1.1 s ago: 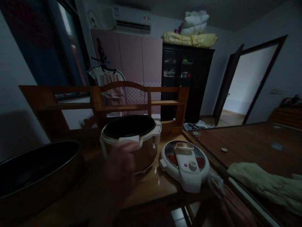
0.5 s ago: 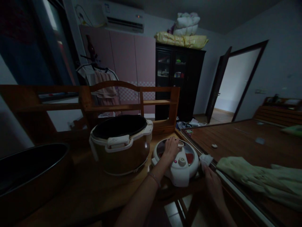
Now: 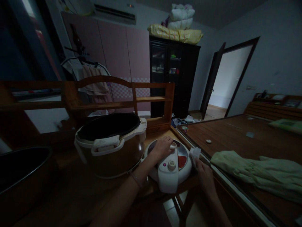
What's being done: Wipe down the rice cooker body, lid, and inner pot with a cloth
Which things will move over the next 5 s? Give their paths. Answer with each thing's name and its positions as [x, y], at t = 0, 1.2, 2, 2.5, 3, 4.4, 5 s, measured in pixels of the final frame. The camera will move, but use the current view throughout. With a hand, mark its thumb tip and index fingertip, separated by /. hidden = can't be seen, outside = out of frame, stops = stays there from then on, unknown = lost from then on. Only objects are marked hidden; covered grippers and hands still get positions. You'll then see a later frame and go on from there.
small white wiping cloth: [195, 154] [191, 168] [188, 174] [185, 179] [182, 186] [171, 177] [158, 179]
left hand: [173, 149]/[173, 144] [158, 172]/[152, 157] [159, 171]/[152, 156] unknown
right hand: [196, 160]/[191, 162] [185, 182]/[184, 172] [181, 192]/[179, 177] [178, 198]/[177, 185] [177, 207]/[176, 194] [169, 198]/[168, 184] [161, 196]/[155, 182]

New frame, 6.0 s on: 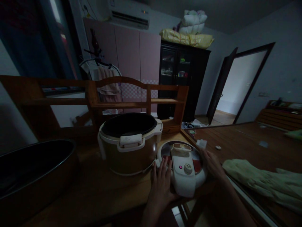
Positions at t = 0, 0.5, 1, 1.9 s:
small white wiping cloth: [201, 146] [208, 165] [208, 143] [186, 155]
right hand: [203, 150]/[200, 153] [212, 180]/[206, 176] [216, 158]/[211, 159] [194, 163]/[189, 166]

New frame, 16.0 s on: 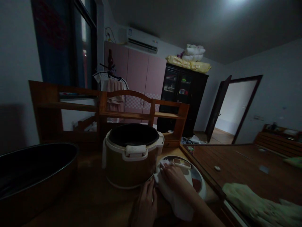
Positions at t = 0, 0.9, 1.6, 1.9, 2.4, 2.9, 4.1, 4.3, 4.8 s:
small white wiping cloth: [165, 165] [165, 193] [215, 201] [195, 170] [186, 174] [185, 176] [186, 176] [186, 176] [183, 166]
left hand: [152, 191]/[156, 180] [153, 194]/[156, 180] [153, 193]/[158, 183] [154, 192]/[156, 179] [158, 193]/[159, 177] stops
right hand: [165, 170]/[162, 172] [172, 210]/[166, 212] [223, 207]/[217, 204] [202, 179]/[195, 172] [192, 181]/[186, 183] [193, 179]/[189, 186] [193, 178]/[187, 180] [193, 181]/[188, 181] [190, 170]/[184, 166]

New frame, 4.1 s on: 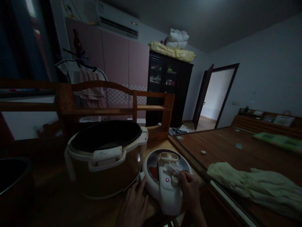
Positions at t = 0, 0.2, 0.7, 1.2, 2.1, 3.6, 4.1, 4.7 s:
small white wiping cloth: [173, 170] [173, 169] [169, 161] [169, 171] [176, 167] [172, 170] stops
right hand: [180, 171]/[174, 173] [180, 174]/[176, 174] [176, 164]/[170, 160] [176, 170]/[173, 178] [181, 170]/[175, 165] [179, 169]/[180, 181] [179, 169]/[181, 181] [180, 170]/[178, 178]

